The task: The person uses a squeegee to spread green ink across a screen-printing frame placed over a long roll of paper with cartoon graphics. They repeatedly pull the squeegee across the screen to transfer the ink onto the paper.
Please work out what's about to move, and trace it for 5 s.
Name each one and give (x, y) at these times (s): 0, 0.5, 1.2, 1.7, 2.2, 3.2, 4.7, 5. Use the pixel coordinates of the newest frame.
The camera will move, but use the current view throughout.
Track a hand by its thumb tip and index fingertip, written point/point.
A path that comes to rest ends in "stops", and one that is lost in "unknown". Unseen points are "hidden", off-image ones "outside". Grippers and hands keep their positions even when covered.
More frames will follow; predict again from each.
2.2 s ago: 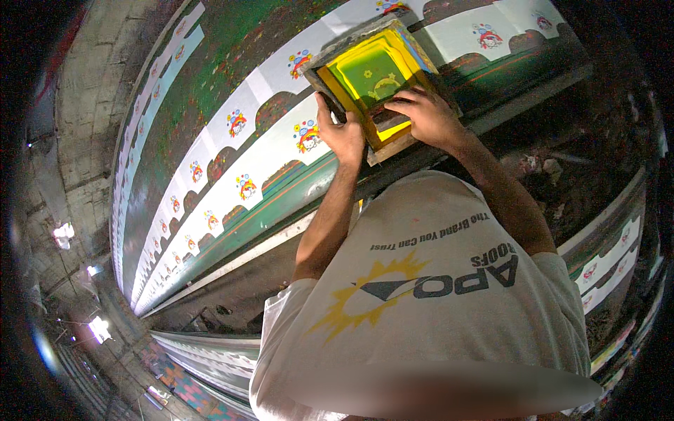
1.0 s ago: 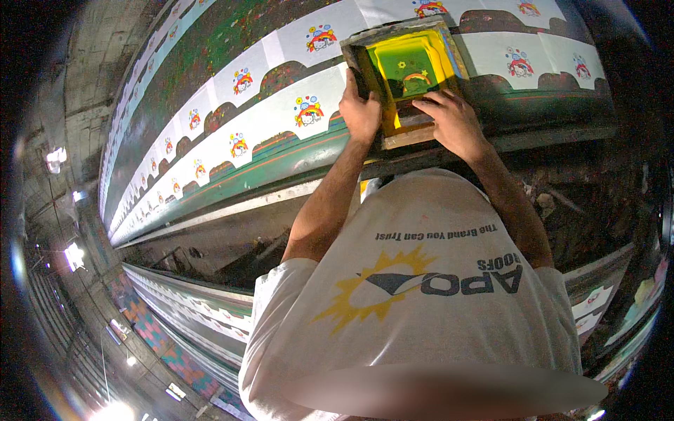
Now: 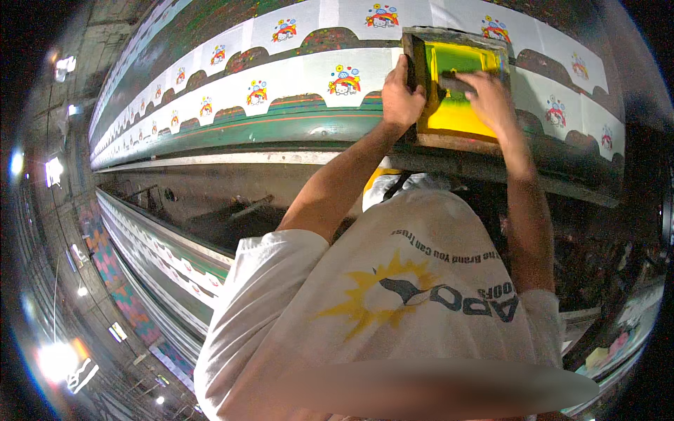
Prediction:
wooden screen-printing frame with yellow-green mesh: (457, 89) (453, 83) (454, 84) (524, 100) (540, 110) (538, 108) (545, 113) (570, 117)
small dark wooden squeegee: (458, 83) (456, 111) (455, 114) (527, 129) (547, 136) (542, 102) (546, 138) (568, 143)
left hand: (418, 90)/(399, 57) (414, 90)/(398, 58) (412, 89)/(398, 56) (486, 98)/(478, 61) (514, 103)/(507, 71) (516, 105)/(503, 72) (518, 108)/(505, 72) (544, 114)/(542, 78)
right hand: (470, 96)/(459, 74) (469, 128)/(455, 106) (470, 134)/(456, 109) (538, 149)/(528, 123) (552, 151)/(548, 129) (549, 112)/(545, 94) (554, 156)/(548, 132) (578, 163)/(572, 139)

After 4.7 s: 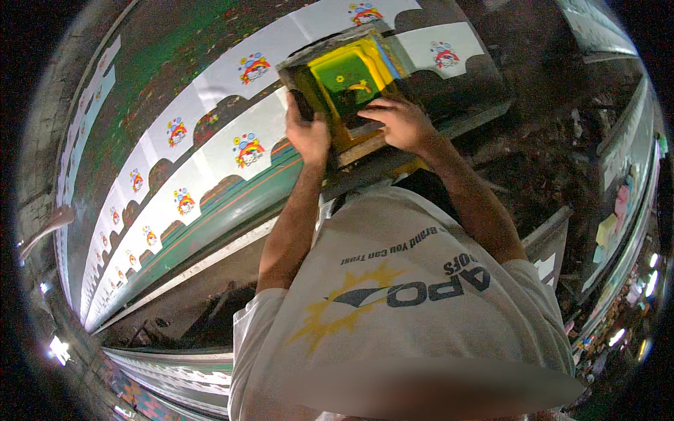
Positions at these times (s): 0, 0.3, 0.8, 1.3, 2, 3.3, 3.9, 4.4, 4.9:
wooden screen-printing frame with yellow-green mesh: (350, 95) (375, 76) (433, 60) (431, 61) (432, 65) (463, 56) (411, 144) (483, 140) (513, 220)
small dark wooden squeegee: (363, 118) (391, 103) (450, 84) (447, 84) (414, 31) (479, 75) (443, 171) (508, 146) (524, 195)
left hand: (322, 112)/(290, 92) (346, 98)/(316, 71) (407, 73)/(382, 49) (403, 76)/(377, 52) (404, 76)/(378, 51) (428, 66)/(395, 37) (380, 188)/(338, 166) (471, 192)/(435, 194) (517, 251)/(498, 283)
right hand: (384, 126)/(361, 111) (418, 111)/(392, 95) (466, 93)/(448, 77) (460, 97)/(447, 78) (427, 33)/(415, 25) (496, 86)/(496, 66) (464, 170)/(459, 147) (519, 133)/(512, 119) (530, 174)/(521, 187)

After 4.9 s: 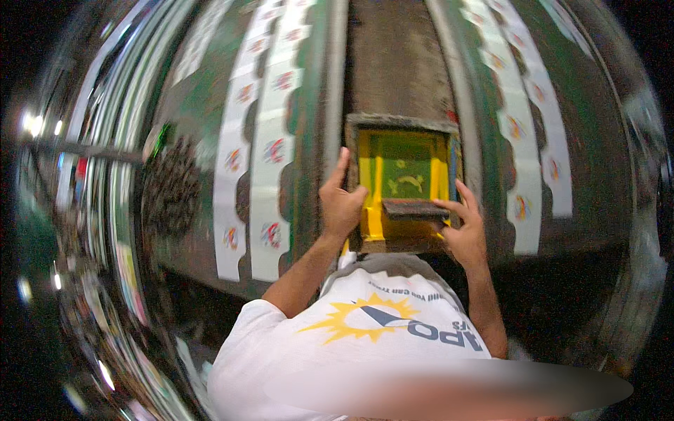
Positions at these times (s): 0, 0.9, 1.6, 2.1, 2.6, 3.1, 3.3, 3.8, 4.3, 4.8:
wooden screen-printing frame with yellow-green mesh: (403, 182) (269, 325) (257, 286) (276, 240) (279, 239) (287, 237) (289, 234) (282, 234) stops
small dark wooden squeegee: (415, 209) (285, 329) (275, 283) (292, 233) (294, 235) (295, 237) (297, 236) (290, 231) (261, 227) (294, 236)
left hand: (356, 187)/(340, 150) (273, 347)/(252, 347) (264, 312)/(244, 319) (282, 264)/(261, 275) (283, 267)/(262, 274) (286, 269)/(266, 275) (287, 268)/(266, 274) (286, 259)/(266, 269) stops
right hand: (431, 226)/(431, 201) (298, 320)/(279, 314) (284, 272)/(267, 268) (301, 223)/(283, 220) (304, 226)/(288, 221) (309, 229)/(289, 236) (311, 233)/(290, 239) (305, 223)/(283, 231) (266, 218)/(256, 224) (315, 241)/(287, 233)

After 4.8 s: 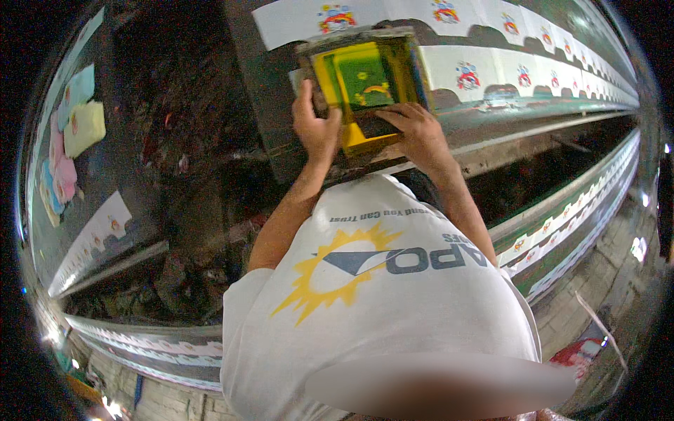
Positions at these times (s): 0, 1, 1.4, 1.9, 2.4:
wooden screen-printing frame with yellow-green mesh: (365, 95) (457, 79) (454, 79) (444, 77) (452, 74)
small dark wooden squeegee: (379, 122) (467, 104) (466, 104) (465, 95) (466, 88)
left hand: (333, 104)/(306, 81) (420, 87)/(398, 56) (411, 85)/(391, 56) (414, 84)/(396, 57) (415, 72)/(402, 57)
right hand: (384, 154)/(380, 111) (475, 120)/(470, 96) (477, 116)/(467, 96) (479, 108)/(469, 89) (479, 102)/(469, 83)

